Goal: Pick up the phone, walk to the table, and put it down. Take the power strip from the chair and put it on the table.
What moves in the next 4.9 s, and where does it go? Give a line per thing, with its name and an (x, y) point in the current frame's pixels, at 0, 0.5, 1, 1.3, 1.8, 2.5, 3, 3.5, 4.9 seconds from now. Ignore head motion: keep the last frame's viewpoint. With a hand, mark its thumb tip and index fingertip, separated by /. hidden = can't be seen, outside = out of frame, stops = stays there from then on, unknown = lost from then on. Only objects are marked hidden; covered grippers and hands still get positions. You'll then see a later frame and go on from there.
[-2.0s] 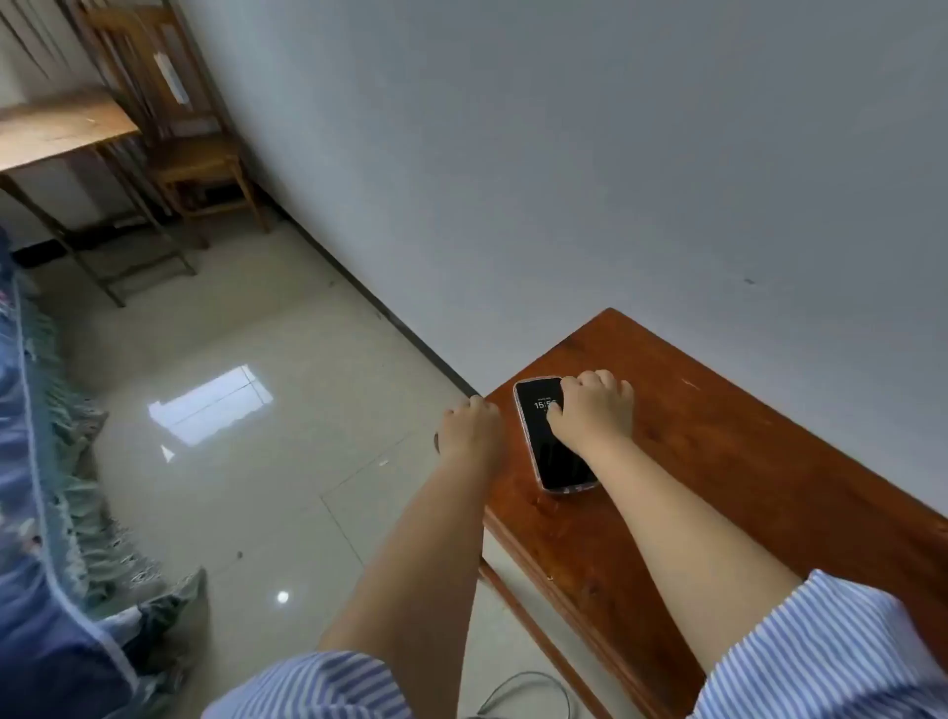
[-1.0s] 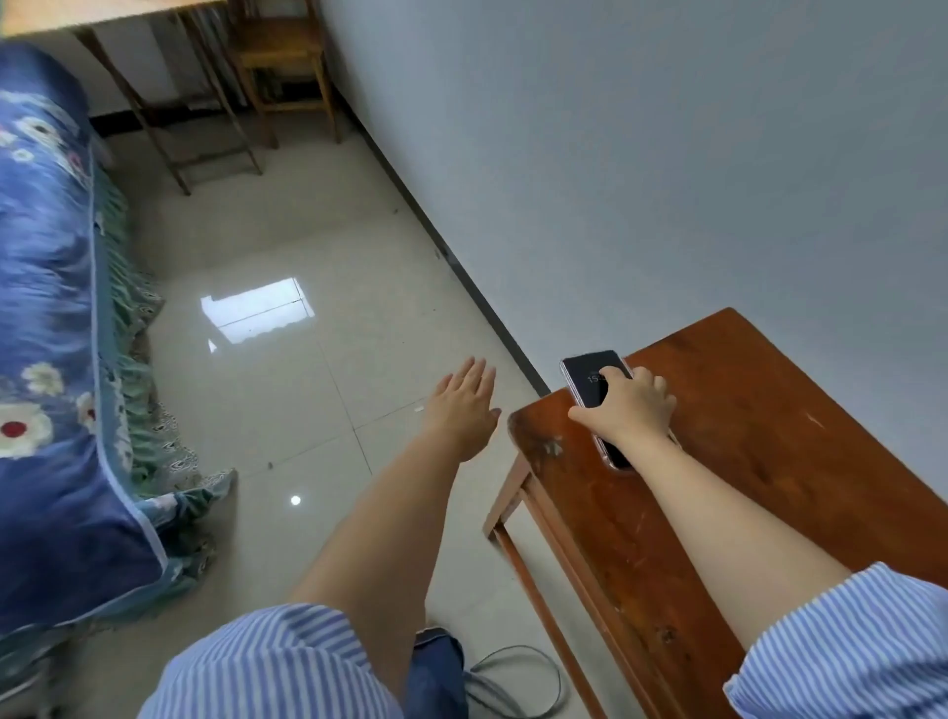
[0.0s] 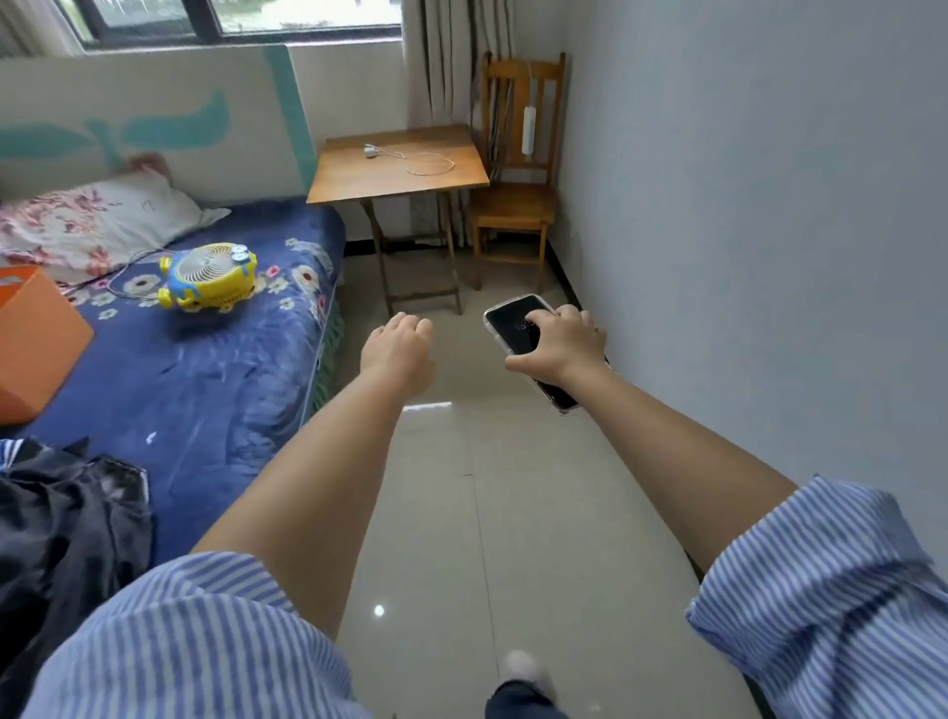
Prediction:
black smartphone in clear case: (539, 350) (435, 174) (428, 118) (436, 93) (454, 93) (465, 93) (449, 113) (412, 120) (378, 115)
left hand: (419, 354)/(420, 335) (354, 193)/(354, 183) (373, 137)/(371, 132) (384, 125)/(383, 118) (412, 117)/(412, 116) (435, 123)/(434, 122) (421, 143)/(415, 143) (391, 157)/(382, 158) (420, 98)/(417, 92)
right hand: (508, 358)/(525, 322) (419, 190)/(433, 174) (418, 134)/(430, 122) (426, 109)/(437, 99) (448, 108)/(459, 102) (459, 113)/(466, 108) (443, 136)/(447, 132) (408, 148)/(406, 143) (441, 86)/(441, 84)

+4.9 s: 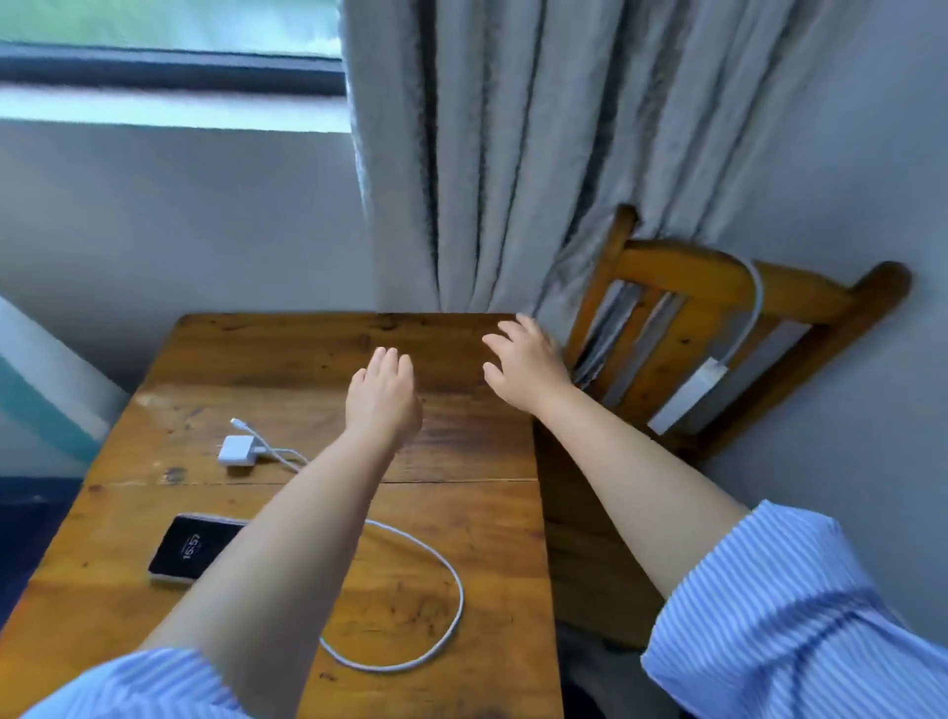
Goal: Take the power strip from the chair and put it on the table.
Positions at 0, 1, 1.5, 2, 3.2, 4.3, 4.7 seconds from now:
white power strip: (687, 396) (702, 392) (706, 402) (585, 378) (592, 332) (370, 426) (381, 466)
left hand: (407, 391)/(401, 352) (771, 306)/(747, 317) (743, 278)/(743, 297) (656, 227)/(647, 246) (643, 128)/(623, 159) (428, 314)/(422, 320) (405, 362)/(411, 352)
right hand: (487, 357)/(487, 331) (842, 310)/(827, 285) (832, 285)/(821, 285) (731, 224)/(706, 199) (729, 179)/(711, 139) (505, 309)/(513, 325) (533, 374)/(543, 390)

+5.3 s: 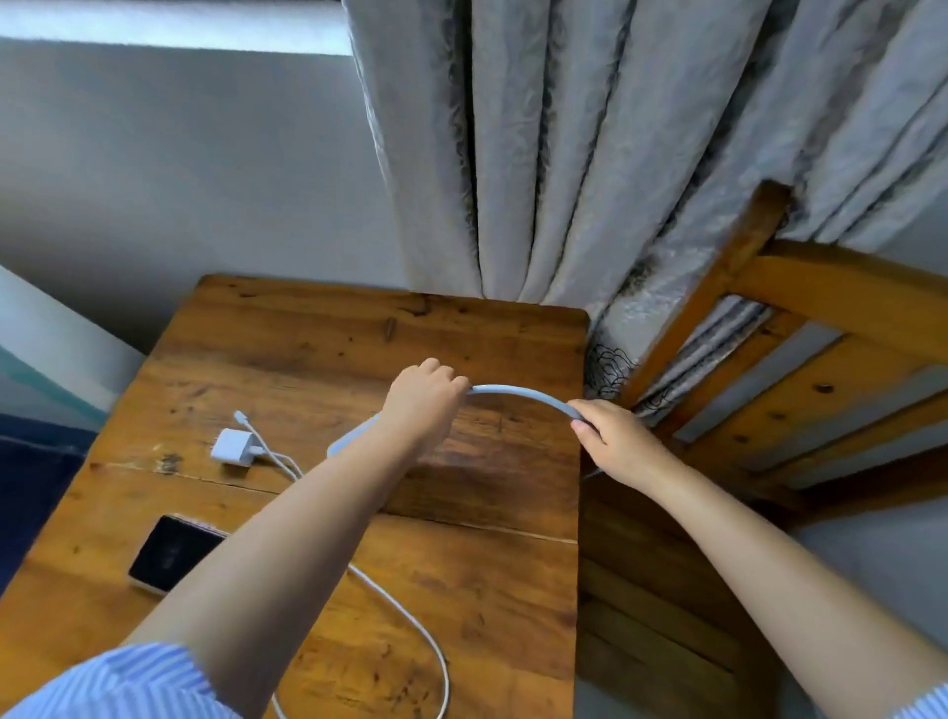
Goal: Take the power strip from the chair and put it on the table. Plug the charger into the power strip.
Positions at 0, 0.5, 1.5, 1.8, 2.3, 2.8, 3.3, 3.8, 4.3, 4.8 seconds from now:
white power strip: (360, 439) (392, 397) stops
white charger adapter: (233, 446) (233, 446) (233, 446) (235, 447) (246, 442) (428, 396) (436, 452) (440, 451) (442, 437) (397, 390)
white charging cable: (422, 635) (422, 635) (422, 635) outside outside (499, 571) (516, 564) (492, 559) (503, 553) (485, 511)
left hand: (447, 395)/(465, 373) (469, 397)/(474, 387) (252, 543)/(236, 526) (226, 552)/(225, 530) (197, 570)/(197, 546) (311, 512)/(314, 500) (357, 529)/(360, 519) (326, 539)/(332, 527) (318, 540)/(321, 519) (313, 484)/(287, 450)
right hand: (569, 416)/(557, 407) (551, 419)/(547, 404) (296, 483)/(287, 464) (288, 477)/(292, 463) (235, 460)/(242, 427) (413, 408)/(439, 393) (467, 465)/(466, 451) (452, 491)/(448, 469) (431, 450)/(448, 426) (396, 402)/(395, 365)

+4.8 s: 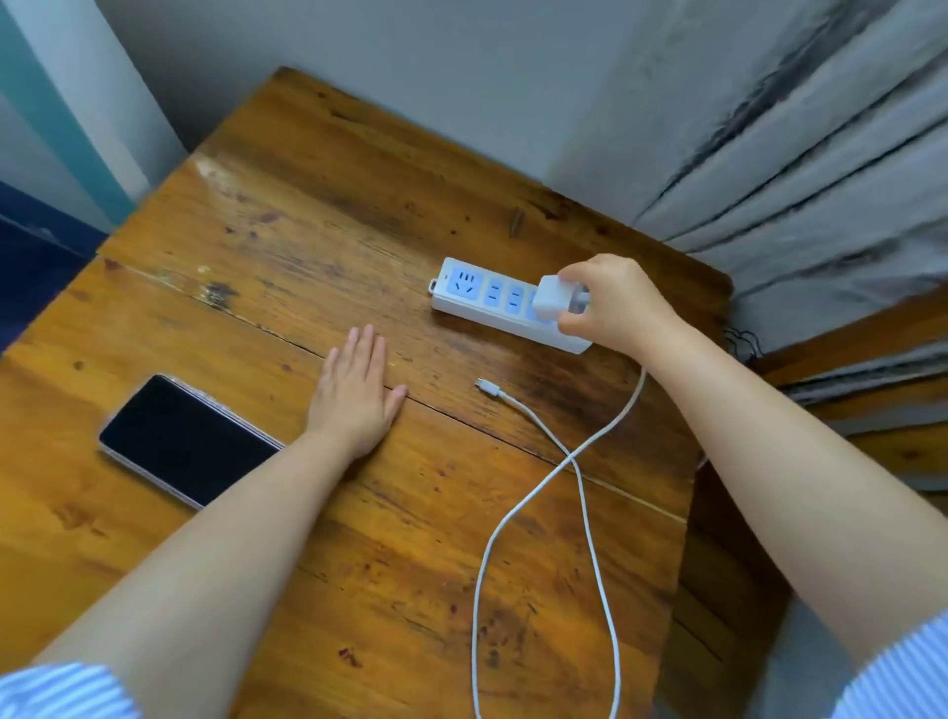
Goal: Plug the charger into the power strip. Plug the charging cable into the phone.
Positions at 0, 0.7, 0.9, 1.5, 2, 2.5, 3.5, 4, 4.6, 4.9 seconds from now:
black smartphone in clear case: (193, 446) (193, 446) (193, 446) (193, 446) (193, 446) (193, 446) (216, 455) stops
white charger adapter: (557, 298) (513, 288) (517, 292) stops
white charging cable: (572, 460) (537, 422) (535, 421) (531, 416) (492, 477) outside (456, 553) (437, 547) (436, 559) (434, 561)
left hand: (403, 377)/(375, 327) (401, 378)/(371, 330) (400, 381)/(371, 333) (401, 382)/(374, 333) (396, 445)/(380, 402) (351, 497)/(350, 444) (192, 498)/(276, 412) (185, 521)/(252, 392) stops
right hand: (556, 313)/(560, 267) (508, 294)/(514, 274) (512, 295)/(515, 289) (509, 295)/(502, 278) (564, 376)/(552, 358) (612, 437)/(595, 415) (322, 511)/(328, 499) (288, 485)/(290, 476) (287, 484)/(284, 495) (276, 486)/(281, 497)

